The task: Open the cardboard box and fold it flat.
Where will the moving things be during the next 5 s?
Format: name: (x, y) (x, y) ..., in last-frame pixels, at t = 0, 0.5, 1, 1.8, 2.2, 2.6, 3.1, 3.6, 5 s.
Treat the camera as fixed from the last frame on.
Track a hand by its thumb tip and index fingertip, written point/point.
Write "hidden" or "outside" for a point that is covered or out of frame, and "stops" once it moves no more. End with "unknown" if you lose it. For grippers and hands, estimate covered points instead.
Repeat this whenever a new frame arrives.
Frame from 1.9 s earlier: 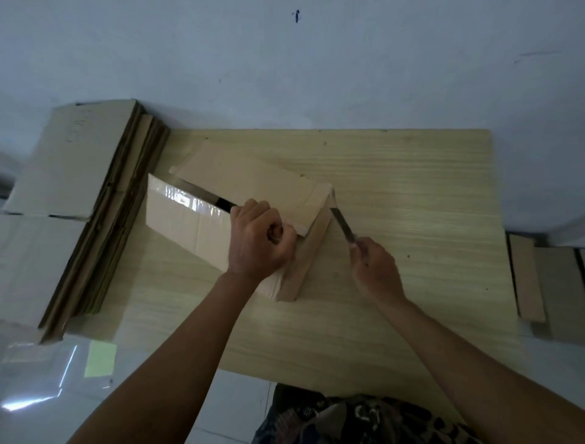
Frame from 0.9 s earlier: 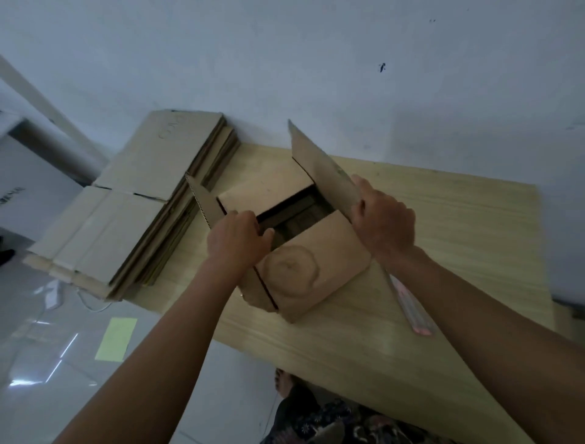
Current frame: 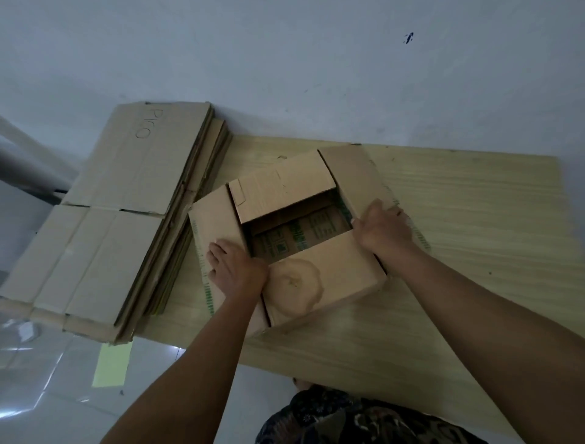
brown cardboard box with ring stain: (297, 236) (307, 230) (310, 231) (330, 263) (328, 263) (332, 260) (344, 249) (347, 248) (370, 227)
left hand: (253, 259)/(214, 240) (255, 227)/(263, 223) (262, 225)/(268, 219) (282, 237)/(281, 233) (276, 238)/(271, 236) (311, 221)/(316, 191) (326, 149)/(338, 125) (344, 168)/(340, 155) (448, 205)/(430, 220)
right hand: (354, 218)/(379, 206) (362, 221)/(369, 236) (339, 225)/(352, 207) (313, 354)/(333, 307) (322, 303)/(341, 325) (323, 297)/(342, 317) (330, 296)/(344, 316) (331, 326)/(345, 302) (432, 266)/(452, 255)

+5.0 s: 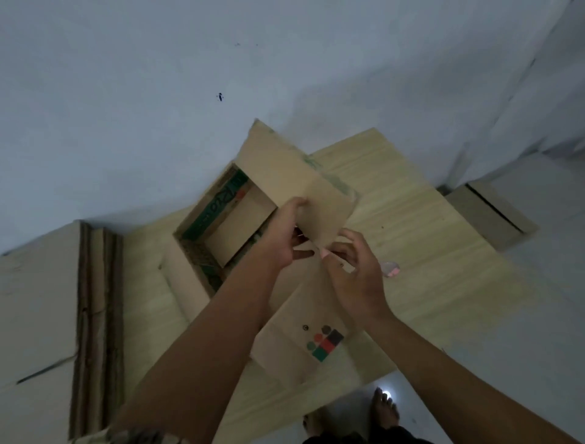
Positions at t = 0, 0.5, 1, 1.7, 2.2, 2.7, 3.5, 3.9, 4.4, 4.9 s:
brown cardboard box with ring stain: (265, 247) (236, 280) (168, 285) (168, 302) (159, 310) (165, 317) (215, 315) (220, 323) (238, 366) (235, 369)
left hand: (310, 198)/(310, 215) (208, 226)/(220, 205) (92, 311)/(119, 279) (114, 372)/(145, 339) (136, 342)/(149, 351) (135, 337)/(147, 352) (189, 335)/(190, 339) (194, 365)/(203, 350) (203, 372)/(208, 359) (226, 391)/(209, 364)
right hand: (322, 249)/(328, 233) (266, 234)/(253, 231) (232, 240)/(230, 267) (249, 255)/(264, 252) (167, 347)/(185, 315) (158, 328)/(196, 276) (259, 310)/(286, 308) (261, 327)/(292, 318) (283, 349)/(300, 303) (255, 366)/(258, 330)

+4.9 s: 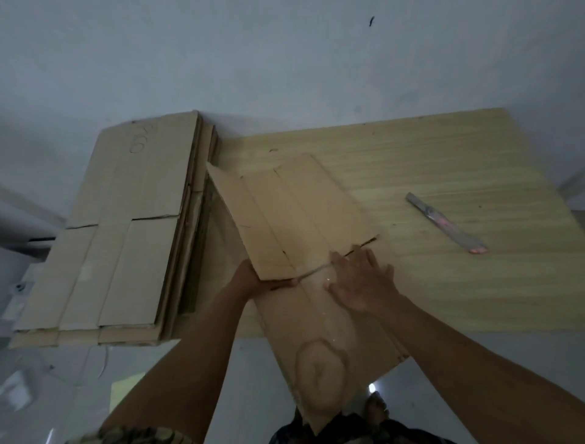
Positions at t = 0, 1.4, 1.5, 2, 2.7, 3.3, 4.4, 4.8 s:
brown cardboard box with ring stain: (306, 275) (306, 158) (298, 107) (289, 127) (202, 219) (119, 229) (125, 212) (125, 212)
left hand: (300, 285)/(284, 264) (238, 160)/(236, 142) (227, 134)/(225, 112) (164, 147)/(170, 137) (97, 183)/(110, 177) (52, 214)/(63, 211) (144, 184)/(142, 166) (350, 207)/(348, 176)
right hand: (324, 280)/(332, 254) (380, 148)/(376, 146) (384, 114)/(375, 117) (373, 146)/(367, 138) (276, 174)/(280, 150) (168, 202)/(180, 179) (186, 193)/(212, 175) (418, 249)/(453, 227)

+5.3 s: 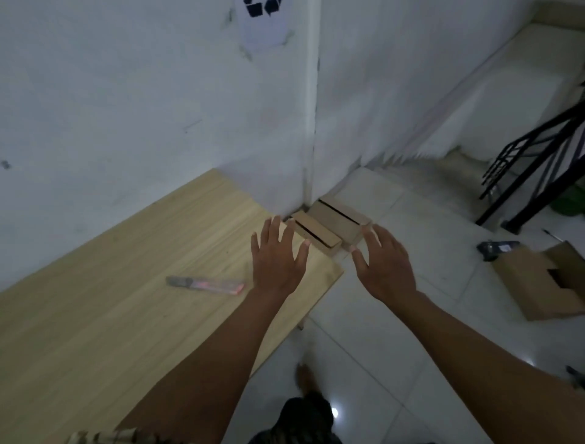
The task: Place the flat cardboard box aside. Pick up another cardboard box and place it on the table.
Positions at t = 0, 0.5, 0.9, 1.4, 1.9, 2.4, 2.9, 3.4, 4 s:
plain grey-beige cardboard box: (340, 220) (340, 220) (340, 220) (340, 218) (363, 207) (357, 133) (269, 102) (132, 187) (65, 295)
left hand: (305, 241)/(291, 227) (360, 165)/(344, 167) (368, 191)/(354, 193) (352, 229)/(342, 242) (369, 216)/(362, 226) (377, 137)/(361, 154) (315, 110)/(297, 127) (189, 210)/(123, 226) (59, 350)/(8, 361)
right hand: (356, 250)/(366, 227) (388, 171)/(390, 161) (384, 178)/(382, 175) (361, 217)/(366, 212) (381, 207)/(387, 203) (393, 126)/(398, 125) (336, 100)/(326, 92) (208, 197)/(194, 149) (92, 321)/(119, 255)

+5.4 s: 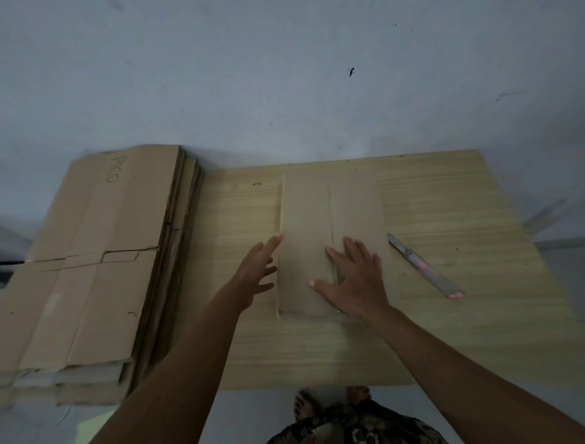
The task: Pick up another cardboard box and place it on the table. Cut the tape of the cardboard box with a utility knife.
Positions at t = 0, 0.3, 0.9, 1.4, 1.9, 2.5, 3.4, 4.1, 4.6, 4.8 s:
pink utility knife: (425, 266) (425, 266) (414, 242) (335, 187) (319, 187) (316, 187) (315, 187) (320, 198) stops
plain grey-beige cardboard box: (333, 245) (328, 245) (330, 252) (333, 259) (332, 259) (334, 258) (335, 257) (335, 253) (335, 245) (335, 247)
left hand: (285, 235)/(275, 243) (305, 253)/(272, 230) (312, 195)/(303, 178) (310, 188)/(301, 186) (307, 189)/(300, 185) (306, 188)/(300, 185) (307, 188)/(299, 184) (307, 187)/(300, 183) (306, 201)/(302, 185) (306, 202)/(301, 186)
right hand: (310, 279)/(326, 246) (352, 259)/(347, 247) (419, 252)/(418, 245) (336, 187)/(335, 182) (316, 202)/(325, 182) (317, 205)/(323, 185) (313, 205)/(321, 188) (323, 215)/(324, 207) (319, 209)/(327, 196) (320, 205)/(330, 201)

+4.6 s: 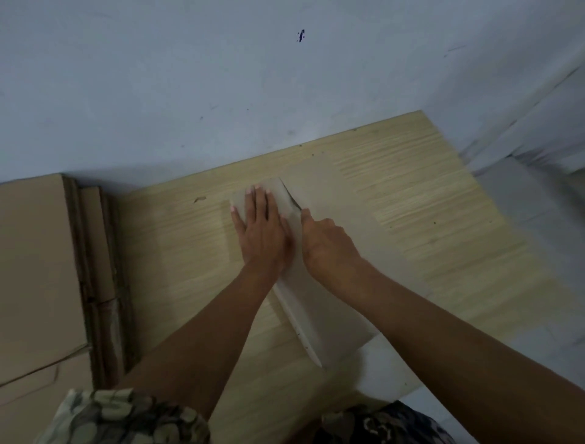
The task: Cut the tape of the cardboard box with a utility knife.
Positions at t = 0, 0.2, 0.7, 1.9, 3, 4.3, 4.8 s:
pink utility knife: (300, 209) (304, 213) (303, 218) (313, 240) (333, 254) (368, 302) (395, 336)
plain grey-beige cardboard box: (327, 259) (326, 261) (326, 261) (319, 272) (332, 269) (341, 275) (352, 280)
left hand: (280, 215)/(265, 193) (278, 217)/(264, 194) (277, 215)/(263, 192) (281, 218)/(270, 193) (306, 255)/(294, 230) (330, 302)/(313, 267) (338, 307)/(318, 271)
right hand: (309, 230)/(308, 207) (310, 226)/(315, 213) (314, 237)/(314, 217) (318, 250)/(320, 246) (345, 272)/(344, 264) (361, 306)/(358, 284) (394, 343)/(378, 319)

